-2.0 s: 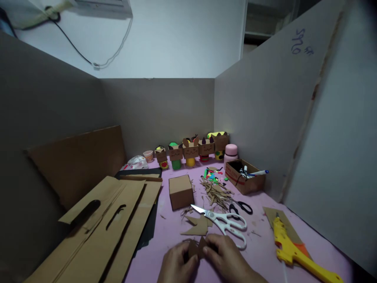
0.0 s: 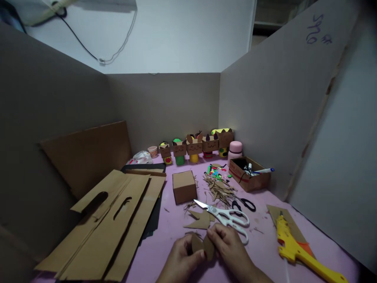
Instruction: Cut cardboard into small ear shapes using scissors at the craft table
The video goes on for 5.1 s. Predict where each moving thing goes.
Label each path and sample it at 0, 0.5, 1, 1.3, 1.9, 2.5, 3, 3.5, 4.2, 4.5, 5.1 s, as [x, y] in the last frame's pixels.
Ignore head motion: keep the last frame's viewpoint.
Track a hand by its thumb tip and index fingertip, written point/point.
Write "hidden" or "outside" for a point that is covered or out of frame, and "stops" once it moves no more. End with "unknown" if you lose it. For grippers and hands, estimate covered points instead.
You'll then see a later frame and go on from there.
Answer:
cardboard ear cutout: [197, 244] [194, 239] [174, 183] [177, 180] [177, 181] [178, 180] [178, 180] [177, 181] [178, 181] [178, 181] [169, 178]
cardboard ear cutout: [209, 246] [204, 237] [194, 176] [188, 177] [188, 177] [189, 177] [189, 178] [189, 178] [189, 178] [189, 177] [190, 175]
left hand: [208, 253]/[208, 252] [207, 247]/[206, 246] [178, 185]/[179, 183] [178, 181]/[180, 177] [178, 184]/[177, 175] [178, 185]/[176, 180] [176, 183]/[178, 183] [176, 183]/[177, 184] [177, 183]/[178, 184] [177, 184]/[178, 184] [172, 179]/[173, 178]
right hand: [206, 227]/[213, 244] [204, 238]/[208, 248] [197, 176]/[193, 177] [190, 177]/[186, 174] [192, 181]/[187, 176] [192, 182]/[188, 175] [193, 179]/[189, 178] [193, 179]/[189, 179] [193, 179]/[189, 179] [193, 179]/[189, 179] [195, 176]/[190, 176]

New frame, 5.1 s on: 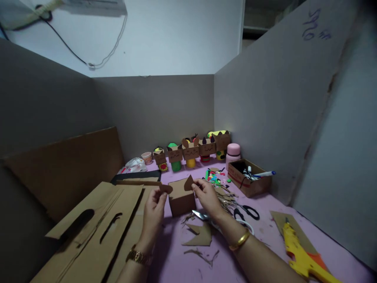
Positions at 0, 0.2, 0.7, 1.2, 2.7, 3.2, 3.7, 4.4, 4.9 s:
cardboard ear cutout: [166, 189] [179, 216] outside outside outside outside outside outside outside
cardboard ear cutout: [189, 184] [197, 208] outside [208, 282] [208, 282] [208, 282] [208, 282] [205, 281] [187, 281]
white scissors: [207, 219] [207, 219] [207, 219] [222, 224] [254, 171] [258, 174] stops
left hand: [169, 191]/[170, 188] [178, 220]/[178, 218] outside outside/[190, 275] [186, 279]/[189, 280] outside/[188, 282] [186, 274]/[187, 269] [193, 280]/[188, 282] [183, 276]/[180, 264]
right hand: [194, 184]/[189, 185] [203, 210]/[196, 211] outside [232, 238]/[223, 229] [256, 174]/[259, 169] [238, 214]/[240, 212] [219, 241]/[221, 244] outside outside

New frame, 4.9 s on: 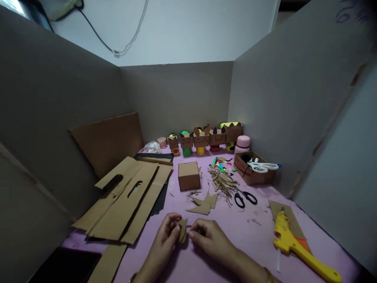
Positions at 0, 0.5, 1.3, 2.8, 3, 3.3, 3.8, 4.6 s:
cardboard ear cutout: [182, 230] [194, 230] [173, 205] [165, 204] stops
cardboard ear cutout: [185, 229] [195, 229] hidden hidden hidden hidden hidden hidden
black-handled scissors: [243, 196] [243, 196] [237, 193] [212, 201] [226, 207] [224, 206] [197, 223] [232, 205]
small plain cardboard box: [188, 176] [188, 176] [188, 176] [188, 176] [188, 176] [188, 176] [183, 165] [199, 245]
left hand: [182, 225]/[181, 220] [192, 222]/[195, 217] [173, 208]/[174, 205] [212, 209]/[216, 220] unknown
right hand: [190, 236]/[191, 239] [196, 218]/[201, 227] [240, 197]/[239, 194] [215, 203]/[202, 204] [223, 198]/[213, 199] [224, 192]/[215, 196] [189, 231]/[178, 240] [220, 204]/[221, 210]

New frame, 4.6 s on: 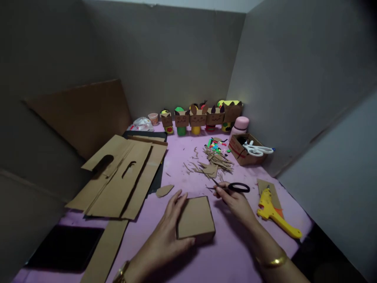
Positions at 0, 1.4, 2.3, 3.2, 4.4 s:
black-handled scissors: [229, 188] [230, 246] [228, 249] stops
left hand: [191, 241]/[188, 196] [200, 247]/[190, 211] stops
right hand: [217, 187]/[216, 190] [241, 237]/[225, 238] [233, 233]/[226, 240] [233, 238]/[226, 243] [236, 238]/[231, 245]

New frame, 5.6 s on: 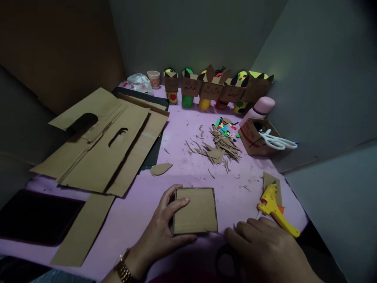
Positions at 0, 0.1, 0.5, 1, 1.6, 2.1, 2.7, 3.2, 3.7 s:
right hand: [236, 237]/[230, 241] [237, 238]/[230, 242] [239, 243]/[235, 245] [254, 243]/[239, 247] [239, 240]/[235, 245] [236, 235]/[230, 241] [236, 239]/[233, 243] [247, 234]/[237, 246] [255, 241]/[240, 248]

